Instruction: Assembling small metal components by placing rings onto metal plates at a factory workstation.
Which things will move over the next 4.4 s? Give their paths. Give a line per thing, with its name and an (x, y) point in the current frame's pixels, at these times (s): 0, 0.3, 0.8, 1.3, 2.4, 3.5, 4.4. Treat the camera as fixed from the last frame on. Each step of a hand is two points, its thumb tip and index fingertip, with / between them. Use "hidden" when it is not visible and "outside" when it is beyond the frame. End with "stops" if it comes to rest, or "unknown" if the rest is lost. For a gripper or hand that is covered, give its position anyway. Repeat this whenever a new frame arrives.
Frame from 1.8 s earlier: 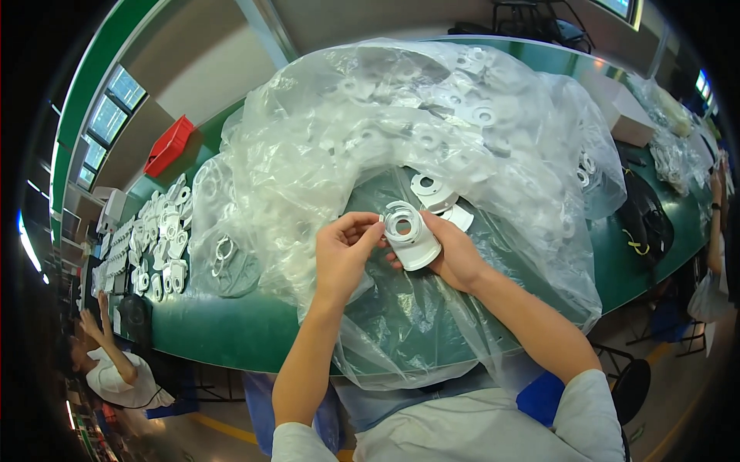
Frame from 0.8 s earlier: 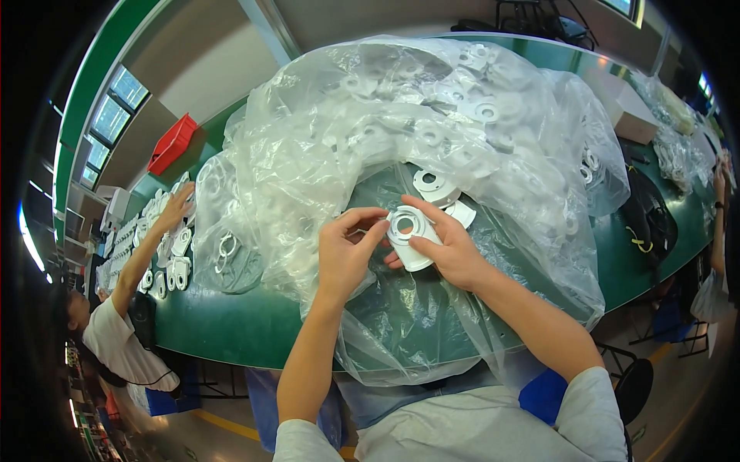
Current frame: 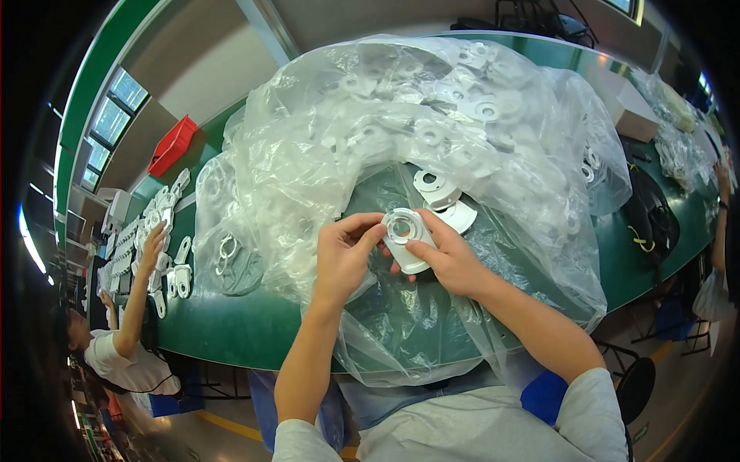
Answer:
white metal plate with round hole: (409, 241) (418, 245) (409, 256) (410, 265) (411, 268) (407, 245) (409, 239)
white C-shaped ring: (401, 226) (409, 230) (399, 237) (399, 248) (401, 256) (400, 229) (403, 229)
left hand: (384, 227)/(389, 220) (390, 232)/(392, 224) (392, 244)/(396, 228) (394, 253)/(398, 237) (392, 244)/(395, 238) (394, 233)/(395, 211) (409, 251)/(404, 212)
right hand: (408, 242)/(393, 223) (417, 225)/(406, 239) (406, 239)/(394, 249) (406, 239)/(402, 260) (406, 240)/(405, 264) (414, 231)/(396, 232) (416, 246)/(401, 226)

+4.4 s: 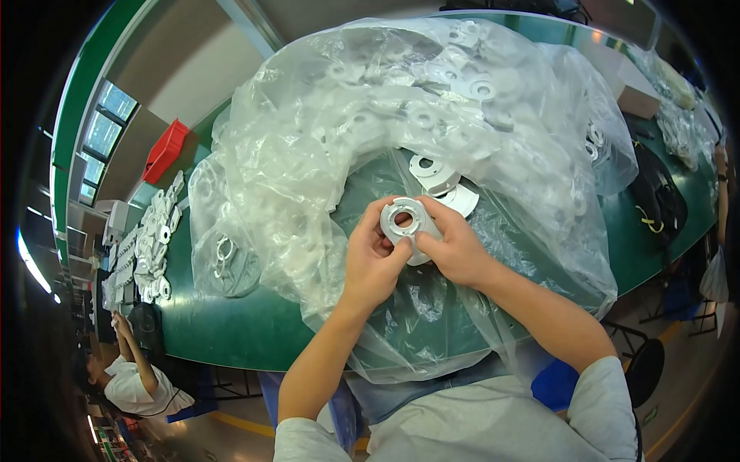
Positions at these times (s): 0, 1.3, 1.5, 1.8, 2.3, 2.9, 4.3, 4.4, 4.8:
white metal plate with round hole: (409, 229) (400, 217) (397, 228) (203, 303) hidden hidden hidden hidden hidden
white C-shaped ring: (402, 218) (399, 216) (387, 215) hidden hidden hidden hidden hidden hidden
white metal plate with round hole: (434, 173) (434, 173) (434, 173) (434, 173) (434, 173) (429, 176) (446, 235) (444, 226) (413, 210)
round metal insert ring: hidden hidden hidden hidden hidden (590, 152) (452, 212) (483, 179) (433, 200)
left hand: (410, 241)/(402, 200) (387, 230)/(384, 208) (362, 229)/(362, 217) (185, 303)/(192, 306) (260, 242)/(262, 229) (415, 212)/(423, 195) (434, 271)/(446, 253) (426, 253)/(432, 237) (381, 219)/(399, 211)
right hand: (417, 235)/(400, 215) (416, 231)/(400, 199) (417, 252)/(400, 201) (413, 260)/(394, 245) (445, 233)/(422, 237) (590, 162)/(589, 150) (472, 235)/(467, 218) (479, 221)/(478, 202) (445, 228)/(443, 212)

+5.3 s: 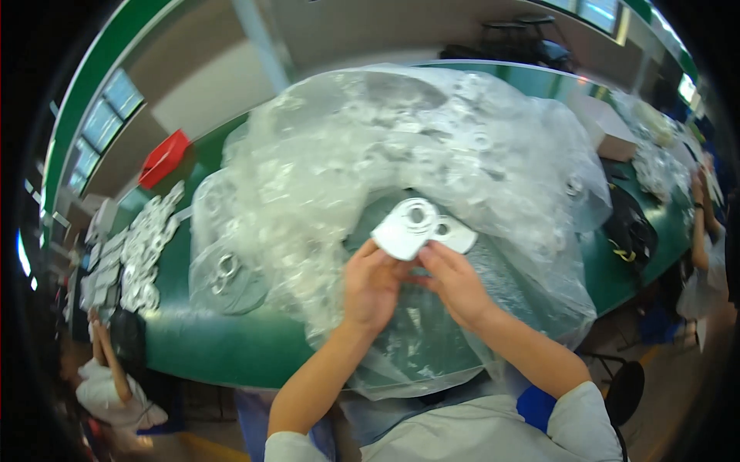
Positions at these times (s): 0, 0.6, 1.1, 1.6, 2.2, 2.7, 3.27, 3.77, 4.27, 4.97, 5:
white metal plate with round hole: (406, 228) (383, 263) (385, 271) (385, 271) (391, 276) (387, 280) (390, 278) (394, 273) (401, 265) (409, 262) (409, 262)
round metal insert ring: (416, 215) (379, 251) (377, 261) (375, 260) (381, 266) (375, 270) (380, 268) (383, 264) (390, 254) (399, 252) (399, 252)
white C-shaped ring: hidden (221, 282) (225, 281) (206, 248) (346, 252) (376, 268) (379, 267) (383, 262) (389, 252) (397, 249) (398, 249)
left hand: (384, 249)/(400, 226) (227, 288)/(224, 281) (231, 284)/(226, 281) (195, 244)/(197, 231) (346, 237)/(351, 226) (377, 257)/(379, 248) (373, 252)/(375, 241) (355, 241)/(360, 236) (373, 248)/(377, 245) (382, 250)/(386, 245) (381, 250)/(387, 245)
right hand: (427, 250)/(411, 243) (400, 256)/(381, 261) (398, 266)/(378, 264) (394, 262)/(376, 264) (388, 268)/(376, 272) (393, 268)/(373, 271) (387, 280)/(375, 273) (392, 276)/(379, 264) (394, 269)/(388, 256) (402, 255)/(396, 254) (402, 255)/(396, 254)

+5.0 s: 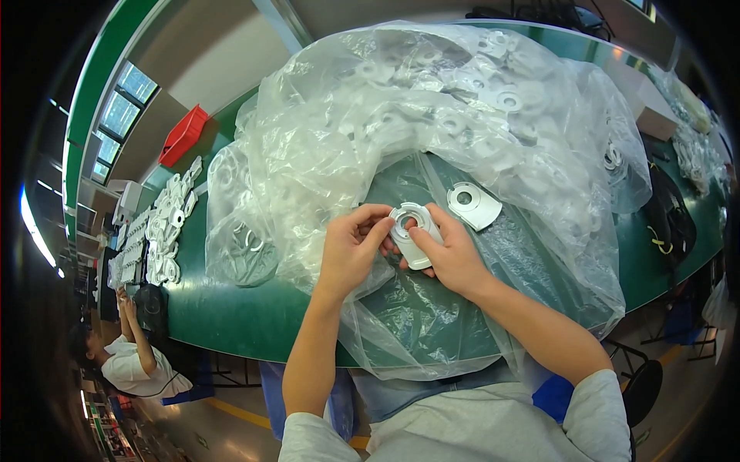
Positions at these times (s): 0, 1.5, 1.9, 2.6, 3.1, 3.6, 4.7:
white metal plate with round hole: (416, 236) (410, 250) (410, 237) (414, 243) (416, 249) (418, 233) hidden
round metal insert ring: (409, 223) (404, 240) (403, 224) (406, 235) (410, 238) (410, 221) hidden
white C-shaped ring: (408, 219) (403, 234) (402, 222) (405, 229) (409, 231) (409, 218) hidden
left hand: (390, 221)/(397, 215) (392, 226)/(396, 219) (394, 230)/(399, 212) (390, 227)/(399, 218) (395, 224)/(400, 221) (391, 223)/(402, 215) (354, 220)/(355, 205)
right hand: (412, 227)/(407, 225) (413, 225)/(411, 245) (422, 214)/(407, 228) (419, 228)/(414, 233) (423, 228)/(417, 238) (418, 240)/(409, 221) (420, 275)/(408, 277)

